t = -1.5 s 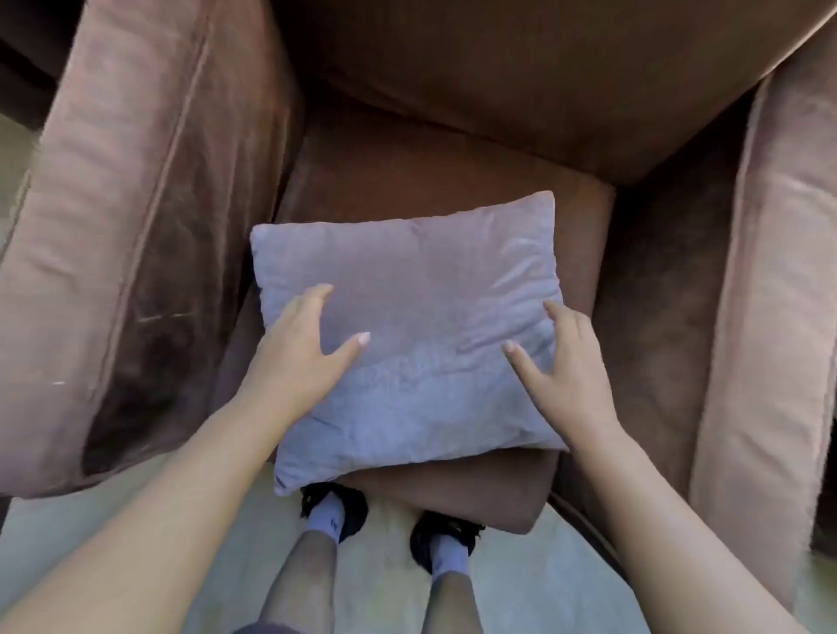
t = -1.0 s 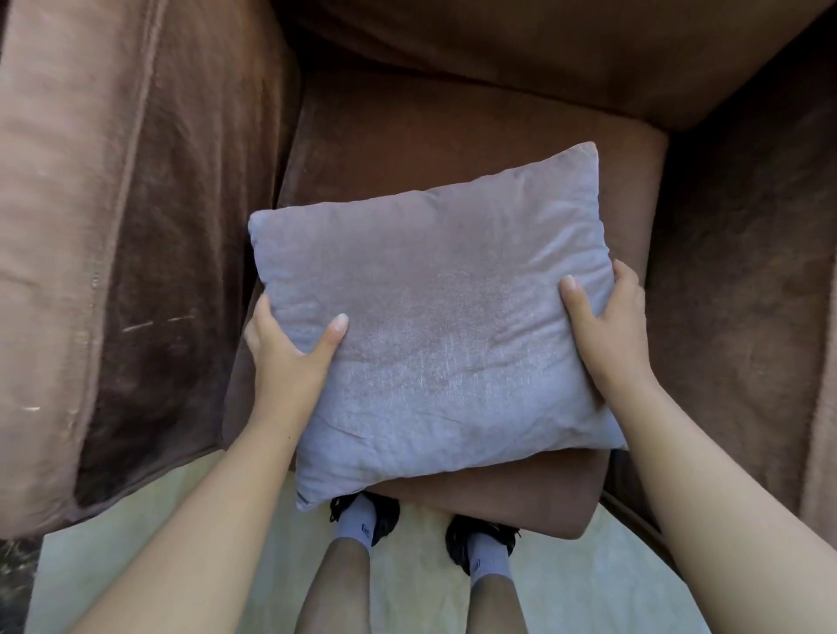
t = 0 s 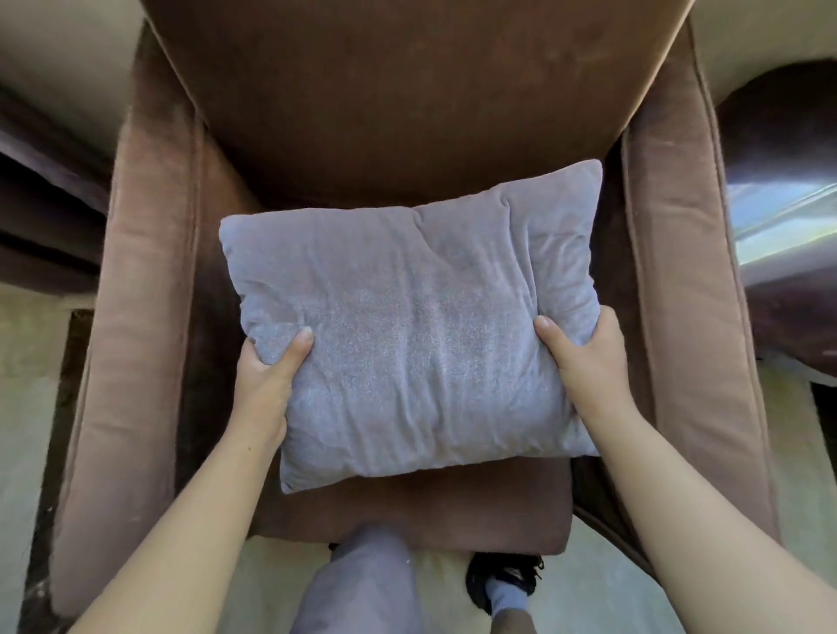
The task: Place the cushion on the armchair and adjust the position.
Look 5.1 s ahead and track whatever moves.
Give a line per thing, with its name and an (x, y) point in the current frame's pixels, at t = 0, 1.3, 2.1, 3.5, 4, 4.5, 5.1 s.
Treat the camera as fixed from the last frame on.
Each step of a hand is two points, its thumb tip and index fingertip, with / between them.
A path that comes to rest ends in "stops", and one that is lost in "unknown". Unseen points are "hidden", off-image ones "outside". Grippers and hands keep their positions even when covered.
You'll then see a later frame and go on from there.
grey velvet cushion: (425, 333) (422, 214) (425, 202) (419, 189) (416, 185) (412, 180) (416, 193)
left hand: (315, 327)/(291, 312) (313, 210)/(282, 174) (319, 220)/(302, 190) (256, 104)/(253, 96) (325, 95)/(329, 89) (325, 82)/(314, 87) (328, 126)/(327, 115)
right hand: (536, 321)/(566, 314) (550, 242)/(585, 233) (532, 237)/(549, 221) (603, 120)/(604, 117) (547, 96)/(544, 94) (553, 90)/(550, 97) (546, 125)/(547, 121)

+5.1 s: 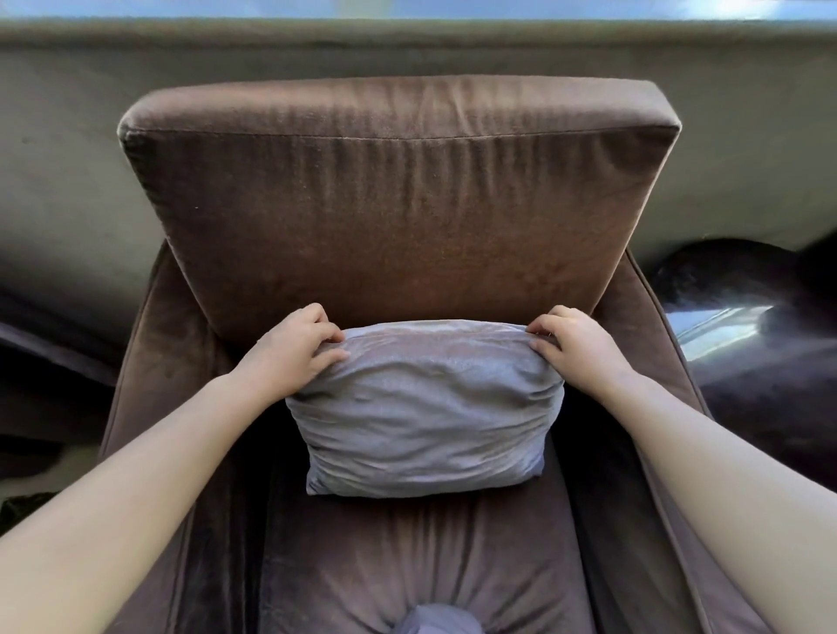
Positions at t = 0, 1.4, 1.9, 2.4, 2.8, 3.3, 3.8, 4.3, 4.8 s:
grey velvet cushion: (426, 405) (415, 441) (416, 430) (417, 395) (415, 386) (413, 397) (401, 401) (396, 398) (409, 386)
left hand: (343, 353)/(340, 341) (335, 368)/(328, 367) (329, 327)/(320, 338) (316, 307)/(305, 315) (322, 295)/(312, 299) (315, 311)/(312, 314) (287, 372)/(271, 357) (316, 384)/(308, 367) (346, 457)/(327, 433)
right hand: (531, 340)/(530, 334) (507, 349)/(506, 353) (518, 321)/(517, 331) (532, 300)/(537, 306) (520, 291)/(530, 295) (527, 307)/(519, 303) (323, 328)/(324, 306) (298, 323)/(309, 321) (297, 317)/(308, 318)

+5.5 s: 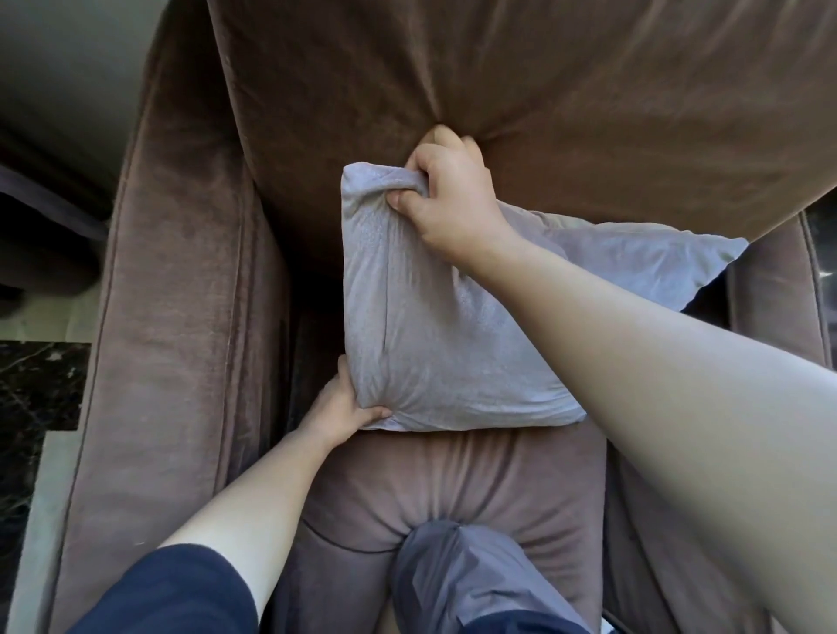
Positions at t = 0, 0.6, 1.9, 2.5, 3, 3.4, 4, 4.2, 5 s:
grey velvet cushion: (504, 314) (501, 314) (539, 327) (547, 306) (529, 309) (518, 312) (551, 317) (544, 314) (528, 315)
left hand: (393, 413)/(361, 362) (386, 420)/(360, 363) (711, 284)/(681, 251) (667, 244)/(666, 241) (672, 243)/(657, 236) (677, 244)/(661, 236) (677, 243)/(653, 237) stops
right hand: (390, 189)/(407, 191) (387, 206)/(405, 195) (684, 317)/(702, 294) (616, 316)/(602, 308) (576, 383)/(572, 389) (571, 440)/(568, 428) (627, 293)/(629, 264) (597, 343)/(599, 313) (563, 409)/(568, 385)

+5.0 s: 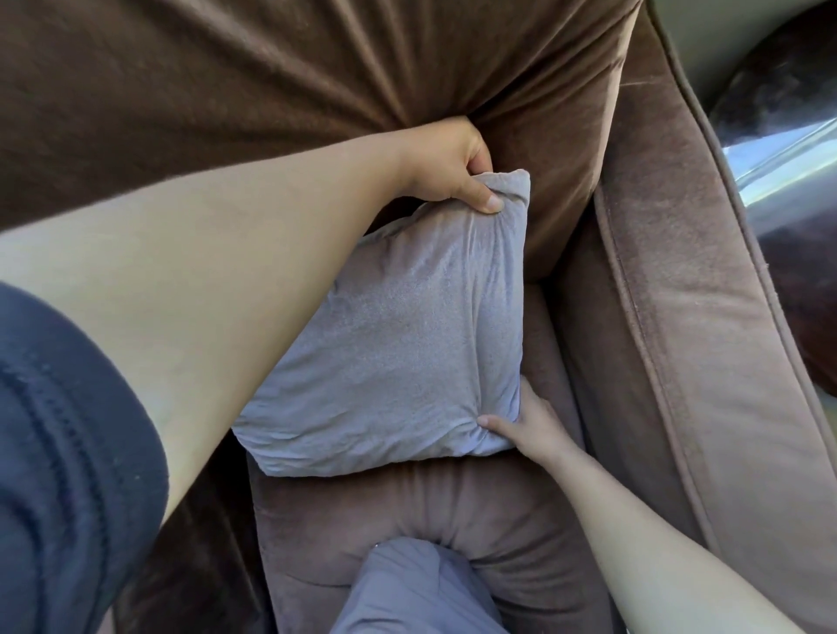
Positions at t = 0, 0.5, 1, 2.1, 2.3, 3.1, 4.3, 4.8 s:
grey velvet cushion: (386, 337) (360, 381) (314, 399) (308, 416) (300, 443) (329, 425) (297, 385) (251, 402)
left hand: (496, 208)/(476, 208) (520, 223)/(495, 229) (291, 384)/(268, 294) (73, 337)/(74, 350) (46, 378)/(71, 391) (119, 333)/(119, 341) (62, 286)/(76, 308) (198, 438)/(211, 425)
right hand: (476, 417)/(496, 382) (512, 340)/(538, 301) (333, 375)/(329, 275) (573, 216)/(566, 241) (590, 241)/(579, 269) (528, 218)/(526, 233) (541, 164)/(561, 156) (81, 321)/(85, 285)

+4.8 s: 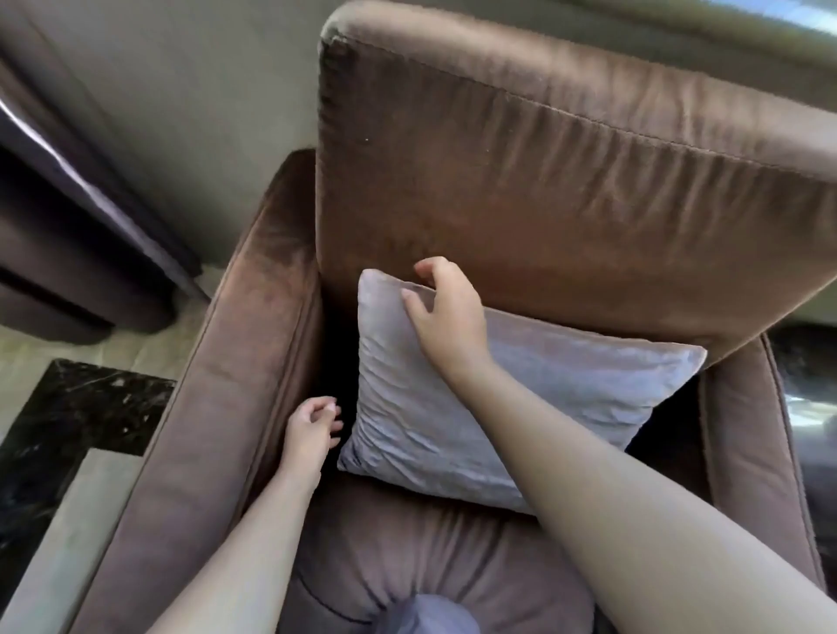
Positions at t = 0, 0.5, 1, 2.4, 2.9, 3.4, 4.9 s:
grey velvet cushion: (494, 399) (473, 391) (475, 389) (517, 423) (526, 420) (502, 410) (481, 427)
left hand: (329, 407)/(334, 402) (341, 468)/(341, 461) (341, 503)/(339, 510) (605, 381)/(608, 343) (682, 376)/(661, 349) (676, 358)/(662, 355) (469, 416)/(472, 340)
right hand: (409, 293)/(417, 271) (378, 275)/(389, 276) (382, 262)/(392, 267) (655, 396)/(673, 375) (608, 486)/(622, 478) (573, 508)/(575, 510) (505, 442)/(526, 362)

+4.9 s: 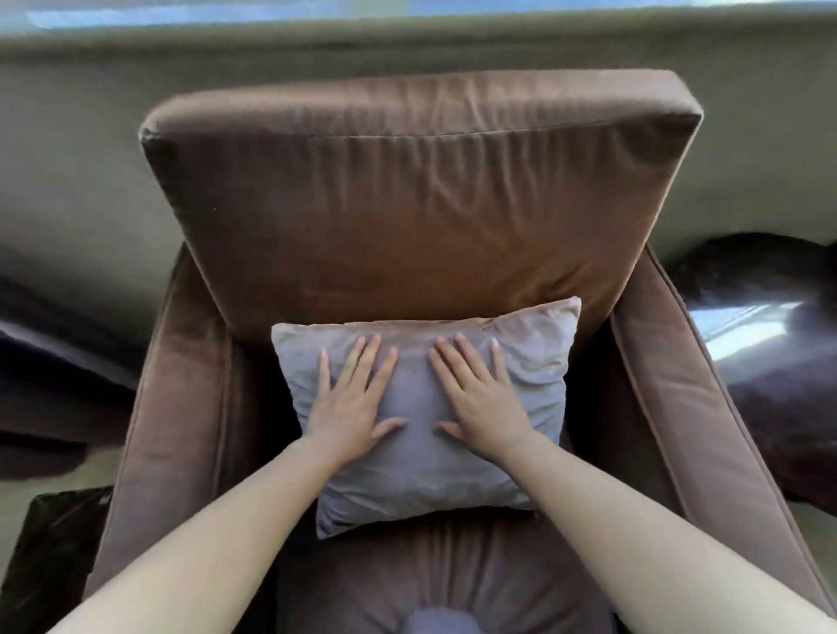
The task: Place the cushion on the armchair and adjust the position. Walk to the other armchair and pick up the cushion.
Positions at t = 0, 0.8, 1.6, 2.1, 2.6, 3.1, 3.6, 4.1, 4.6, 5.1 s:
left hand: (403, 421)/(386, 351) (396, 498)/(365, 411) outside unknown
right hand: (444, 435)/(440, 355) (486, 508)/(514, 424) unknown

